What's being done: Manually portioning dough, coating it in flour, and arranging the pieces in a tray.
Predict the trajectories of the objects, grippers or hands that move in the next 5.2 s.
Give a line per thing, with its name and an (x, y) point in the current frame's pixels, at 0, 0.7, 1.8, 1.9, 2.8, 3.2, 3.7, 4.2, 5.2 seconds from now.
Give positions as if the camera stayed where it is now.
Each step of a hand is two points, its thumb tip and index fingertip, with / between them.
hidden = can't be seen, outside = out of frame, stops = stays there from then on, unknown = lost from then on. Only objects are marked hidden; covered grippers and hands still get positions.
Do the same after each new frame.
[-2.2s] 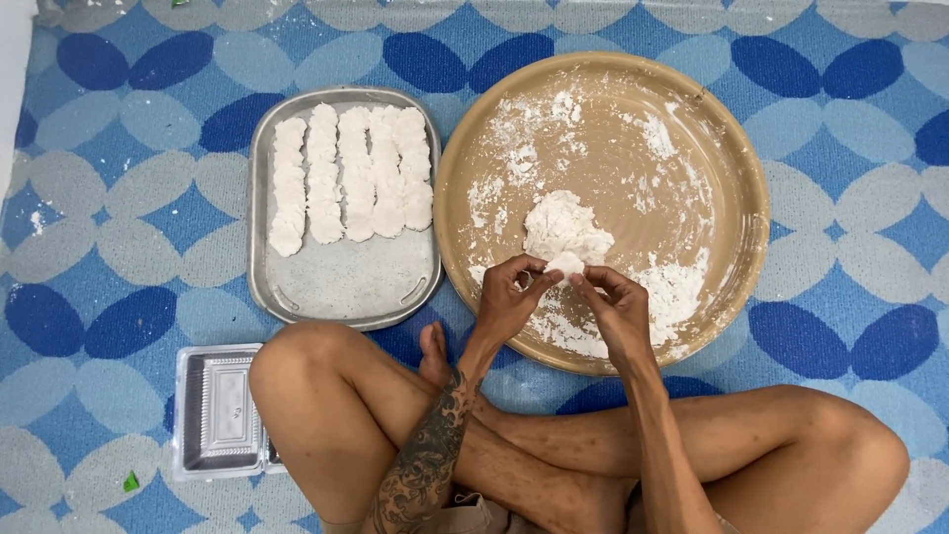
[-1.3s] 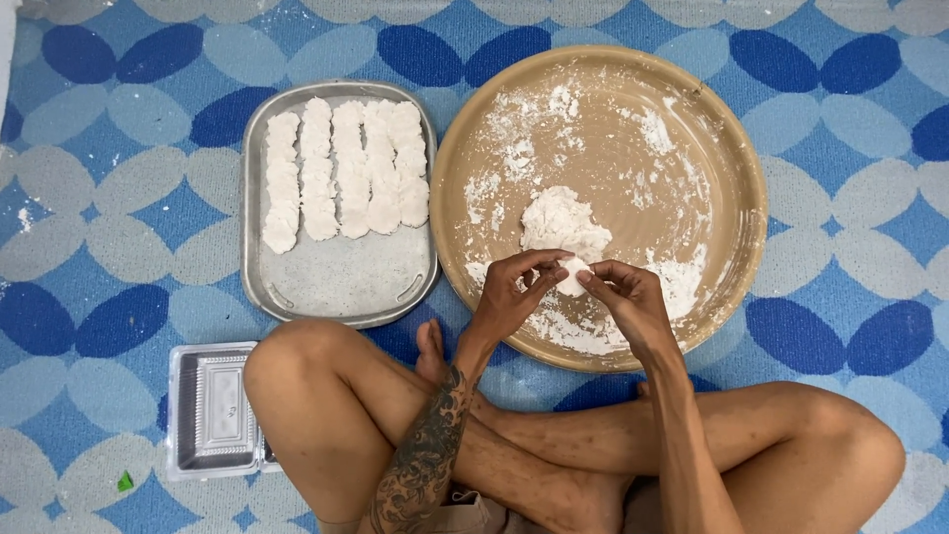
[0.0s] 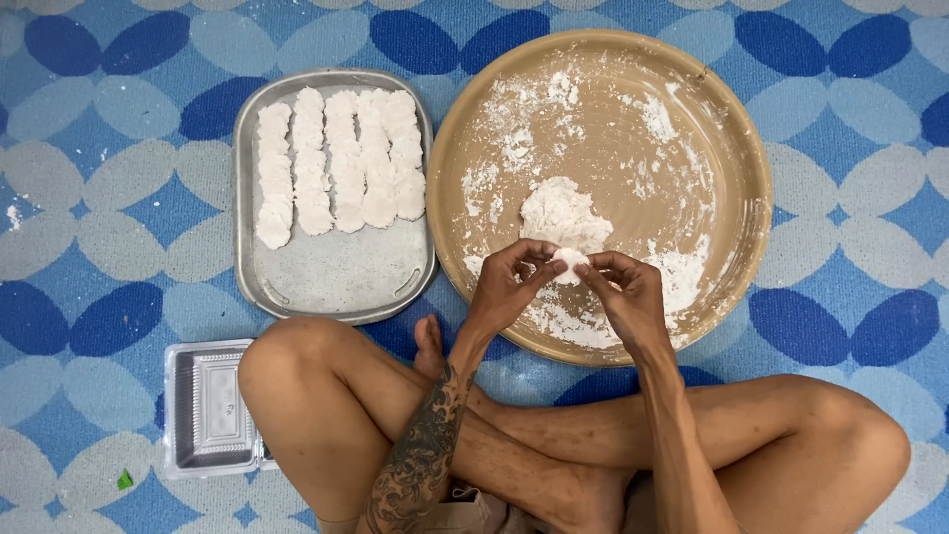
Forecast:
flattened white dough piece: (569, 266) (563, 258) (562, 259) (561, 259) (394, 211) (276, 236) (275, 244) stops
left hand: (567, 266)/(559, 254) (557, 256)/(553, 254) (562, 261)/(556, 254) (560, 261)/(552, 254) (335, 194)/(328, 167) (249, 245)/(250, 234) (272, 221)/(269, 212) (499, 221)/(495, 203) (548, 206)/(545, 185)
right hand: (574, 269)/(575, 268) (568, 269)/(574, 267) (561, 280)/(567, 282) (560, 279)/(567, 277) (392, 214)/(405, 200) (277, 241)/(286, 229) (435, 198)/(431, 180) (564, 194)/(569, 170) (562, 200)/(560, 185)

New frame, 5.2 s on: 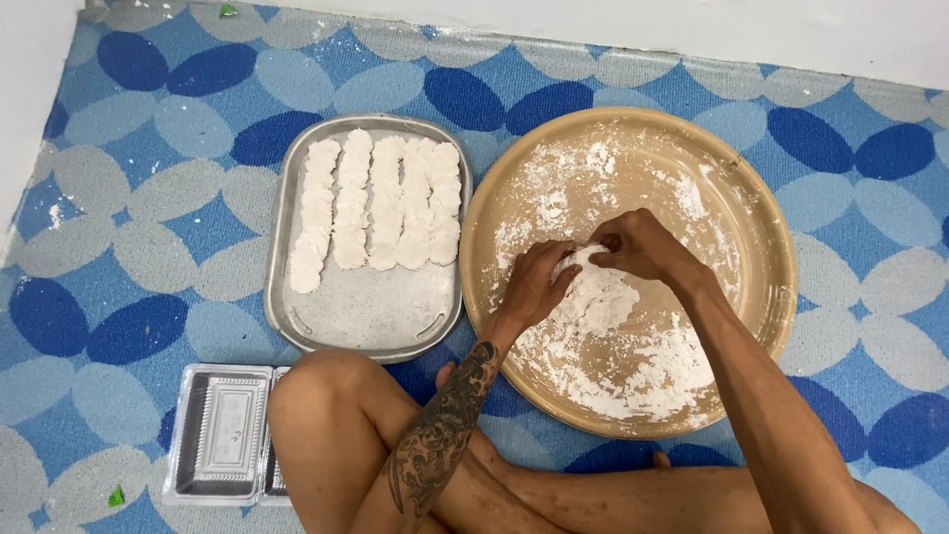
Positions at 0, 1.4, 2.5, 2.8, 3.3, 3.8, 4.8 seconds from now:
small white dough piece: (589, 255) (619, 308) (603, 345) (599, 354) stops
left hand: (579, 269)/(577, 248) (572, 278)/(569, 249) (570, 336)/(574, 316) (572, 335)/(577, 316) (574, 337)/(578, 319) (585, 353)/(583, 354) (584, 353)/(583, 348)
right hand: (592, 265)/(591, 249) (619, 320)/(627, 306) (594, 366)/(598, 341) (597, 367)/(598, 353) (600, 374)/(600, 363) (600, 376)/(595, 373) (600, 372)/(601, 364)

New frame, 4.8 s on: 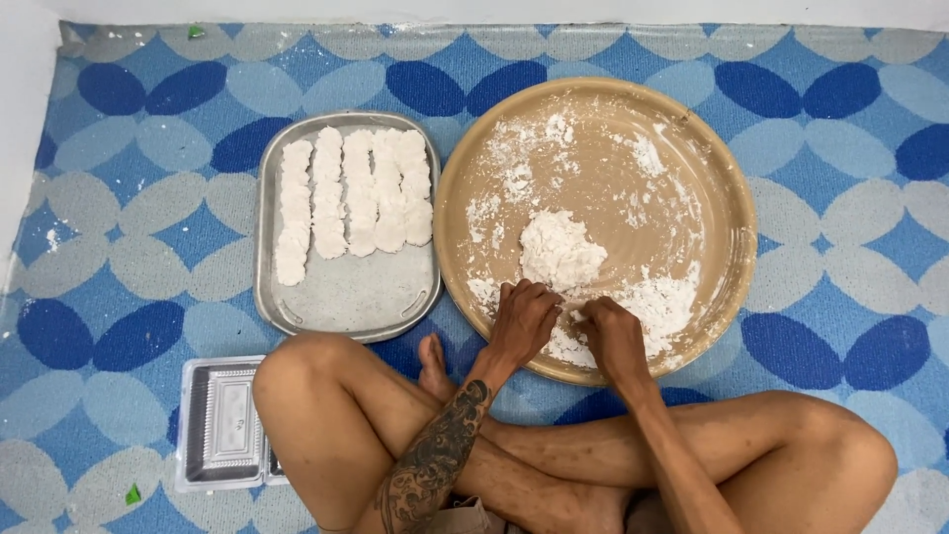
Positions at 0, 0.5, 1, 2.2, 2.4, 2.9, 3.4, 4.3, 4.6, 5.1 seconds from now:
small white dough piece: (577, 316) hidden hidden (578, 311) (578, 313) (577, 316) (577, 319) (587, 322) (678, 311) (658, 313)
right hand: (579, 327)/(579, 319) (576, 326)/(573, 319) (575, 320)/(572, 312) (581, 322)/(576, 314) (575, 315)/(572, 311) (574, 323)/(572, 318) (584, 327)/(574, 323) (583, 335)/(585, 315) (672, 321)/(676, 306) (656, 329)/(662, 311)

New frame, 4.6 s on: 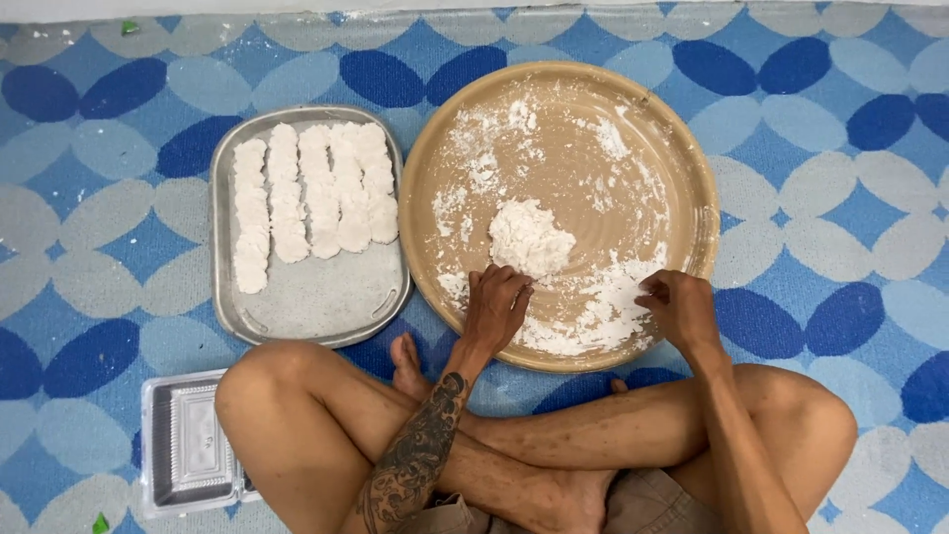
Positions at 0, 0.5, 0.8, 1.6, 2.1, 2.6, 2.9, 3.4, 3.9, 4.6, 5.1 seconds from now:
small white dough piece: (647, 292) (628, 295) (622, 301) (591, 302) (571, 302) (576, 295) (576, 288) (573, 293) (570, 288) (574, 286) (574, 296)
left hand: (531, 290)/(530, 286) (529, 291)/(527, 287) (528, 291)/(528, 286) (534, 297)/(535, 291) (559, 312)/(561, 302) (571, 303)/(569, 295) (568, 298)/(568, 294) (567, 294)/(568, 289) (566, 292)/(565, 283) (573, 295)/(568, 286) (574, 304)/(574, 285)
right hand: (641, 303)/(644, 288) (626, 312)/(631, 294) (617, 315)/(618, 297) (579, 314)/(574, 305) (573, 319)/(576, 303) (576, 304)/(581, 295) (576, 295)/(576, 291) (569, 301)/(573, 295) (577, 298)/(584, 295) (574, 298)/(584, 285) (571, 302)/(575, 297)

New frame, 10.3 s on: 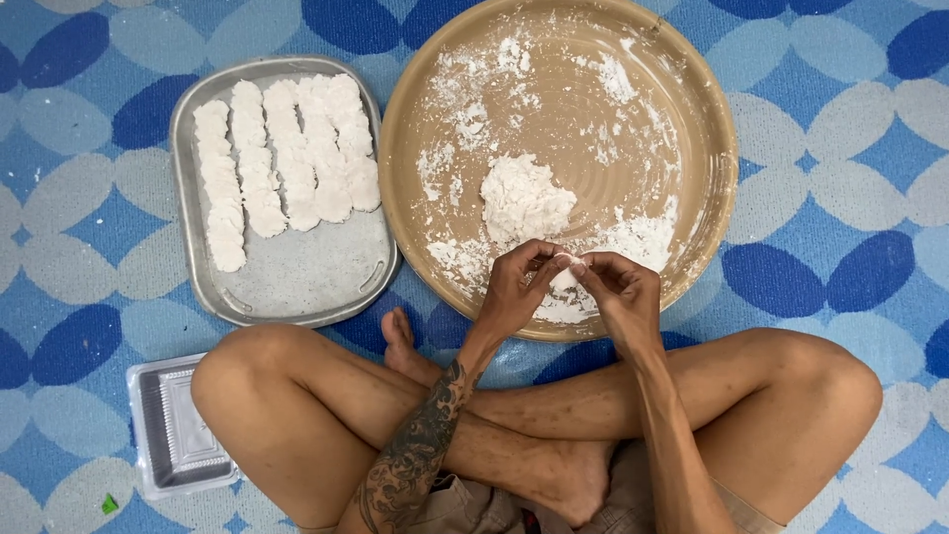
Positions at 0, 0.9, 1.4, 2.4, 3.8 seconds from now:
small white dough piece: (566, 270) (571, 256) (577, 255) (587, 257) (571, 260)
left hand: (567, 260)/(567, 257) (570, 267)/(565, 266) (576, 278)/(566, 269) (557, 256)/(559, 264) (566, 267)/(561, 267)
right hand: (571, 267)/(575, 267) (575, 265)/(580, 272) (584, 270)/(587, 273) (593, 265)/(598, 259) (578, 261)/(579, 257)

